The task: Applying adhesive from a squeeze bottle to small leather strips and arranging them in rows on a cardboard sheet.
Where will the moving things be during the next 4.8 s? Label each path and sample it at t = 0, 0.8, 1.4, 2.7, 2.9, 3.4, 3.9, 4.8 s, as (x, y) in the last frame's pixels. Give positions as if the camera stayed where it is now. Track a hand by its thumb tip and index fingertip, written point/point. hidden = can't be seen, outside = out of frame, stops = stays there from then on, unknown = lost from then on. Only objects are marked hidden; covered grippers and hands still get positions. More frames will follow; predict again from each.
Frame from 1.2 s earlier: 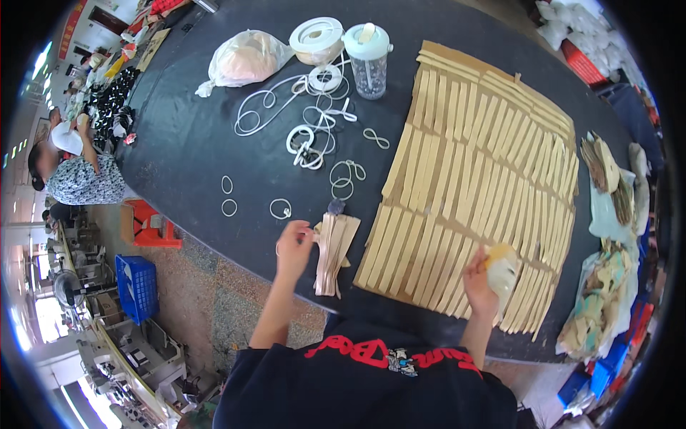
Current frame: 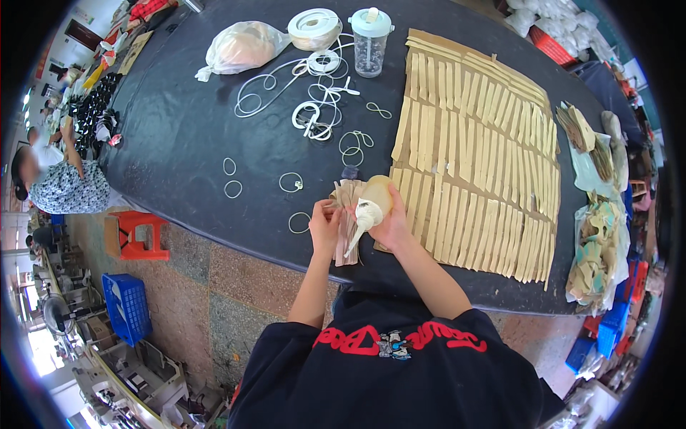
glue squeeze bottle: (373, 204) (372, 198) (374, 198) (449, 181) (449, 175) (453, 180) (485, 119) (464, 49)
tan leather strip: (333, 206) (331, 218) (242, 258) (356, 251) (357, 248) (377, 147) (446, 108) (434, 43)
left hand: (342, 211)/(331, 202) (324, 205)/(323, 206) (228, 242)/(232, 234) (352, 252)/(360, 259) (353, 250)/(362, 256) (377, 151)/(383, 141) (436, 110)/(436, 98) (417, 36)/(418, 36)
right hand: (393, 184)/(365, 190) (393, 178)/(367, 184) (397, 176)/(367, 182) (484, 167)/(457, 149) (483, 163)/(456, 146) (481, 147)/(434, 144) (508, 103)/(479, 97) (478, 41)/(467, 42)

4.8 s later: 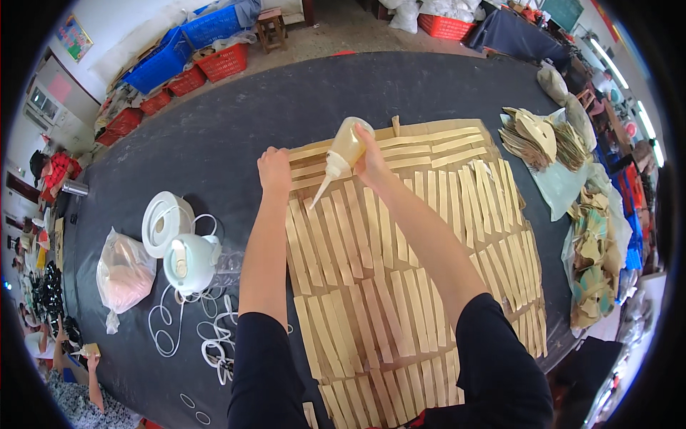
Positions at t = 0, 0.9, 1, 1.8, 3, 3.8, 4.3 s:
glue squeeze bottle: (346, 149) (487, 349) (486, 359) outside outside outside outside
tan leather strip: (309, 150) (314, 165) stops
cardboard sheet with rows of strips: (402, 268) (402, 268) (402, 268) (402, 268) (402, 268) (412, 255) (412, 195)
left hand: (281, 158)/(284, 155) (363, 297)/(369, 307) (363, 387)/(367, 382) unknown
right hand: (360, 124)/(348, 127) (506, 339)/(479, 337) (501, 348)/(476, 348) (442, 427)/outside (472, 402)/(461, 395) (485, 361)/(480, 348) (490, 308)/(484, 297)

